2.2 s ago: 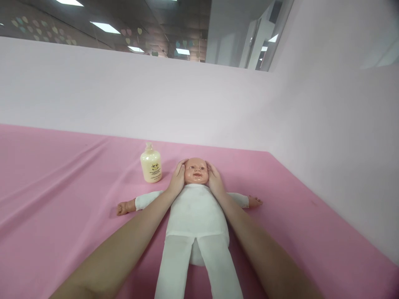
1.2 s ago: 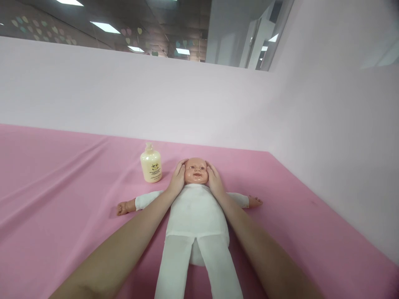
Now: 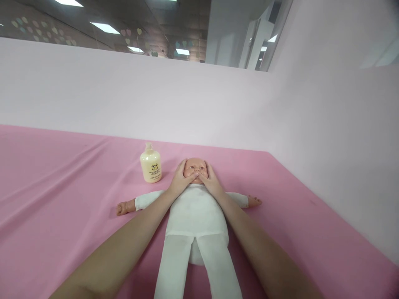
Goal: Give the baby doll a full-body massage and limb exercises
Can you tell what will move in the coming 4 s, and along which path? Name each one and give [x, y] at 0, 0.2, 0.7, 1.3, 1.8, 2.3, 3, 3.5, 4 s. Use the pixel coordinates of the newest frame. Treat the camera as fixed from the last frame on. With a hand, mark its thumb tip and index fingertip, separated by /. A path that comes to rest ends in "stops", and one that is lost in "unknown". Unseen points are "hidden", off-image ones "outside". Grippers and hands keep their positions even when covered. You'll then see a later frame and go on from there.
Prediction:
left hand: [197, 173]/[188, 158] [197, 172]/[188, 159] [195, 170]/[189, 158] [191, 167]/[189, 159] [184, 164]/[188, 160] [183, 165]/[187, 162] [198, 176]/[189, 159] [193, 170]/[189, 159] [191, 168]/[190, 158]
right hand: [197, 172]/[204, 160] [198, 171]/[204, 160] [200, 170]/[204, 160] [207, 166]/[204, 160] [208, 166]/[204, 161] [208, 167]/[204, 162] [204, 167]/[205, 161] [209, 166]/[205, 162] [209, 166]/[204, 162]

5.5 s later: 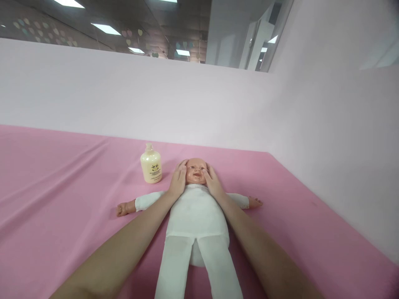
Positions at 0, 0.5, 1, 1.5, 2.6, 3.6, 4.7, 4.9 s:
left hand: [185, 165]/[189, 160] [197, 174]/[190, 159] [186, 166]/[189, 159] [194, 173]/[188, 159] [199, 177]/[189, 158] [197, 175]/[189, 158] stops
right hand: [203, 169]/[203, 162] [208, 167]/[205, 162] [207, 168]/[203, 163] [196, 176]/[206, 161] stops

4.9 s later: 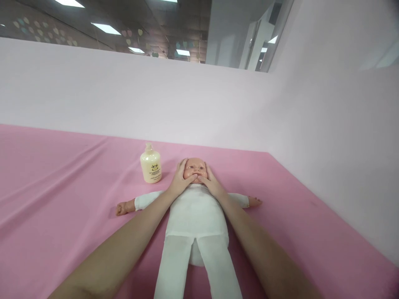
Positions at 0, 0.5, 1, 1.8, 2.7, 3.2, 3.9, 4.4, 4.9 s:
left hand: [196, 174]/[188, 158] [196, 174]/[188, 158] [196, 174]/[189, 158] [192, 169]/[189, 158] [183, 168]/[188, 162] [188, 168]/[188, 161] [197, 177]/[189, 158] [197, 181]/[189, 158] [191, 173]/[189, 158]

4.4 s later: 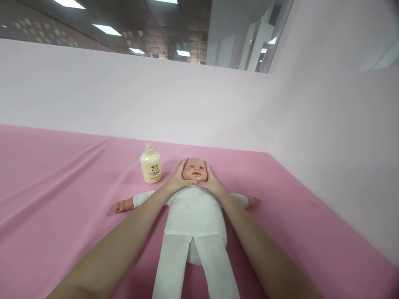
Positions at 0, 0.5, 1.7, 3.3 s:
left hand: [196, 181]/[188, 158] [191, 173]/[189, 158] [196, 181]/[188, 158] [187, 183]/[188, 158]
right hand: [195, 183]/[207, 161] [200, 175]/[206, 162] [196, 181]/[207, 162] [201, 185]/[206, 161]

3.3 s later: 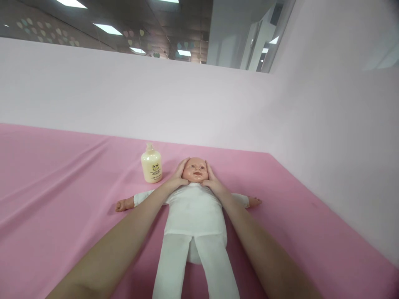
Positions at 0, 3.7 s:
left hand: [187, 183]/[189, 158] [189, 169]/[189, 157]
right hand: [201, 185]/[207, 161] [208, 166]/[205, 160]

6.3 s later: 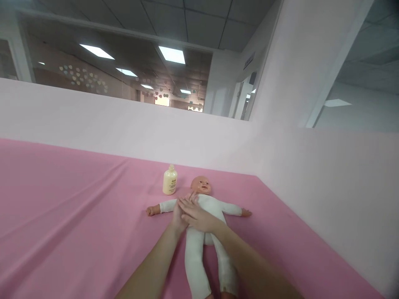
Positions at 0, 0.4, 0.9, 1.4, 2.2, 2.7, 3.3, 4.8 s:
right hand: [181, 216]/[178, 200] [197, 205]/[194, 194] [207, 214]/[206, 200] [198, 227]/[198, 211] [199, 202]/[193, 199] [203, 209]/[207, 199] [198, 228]/[193, 230] [201, 215]/[205, 203]

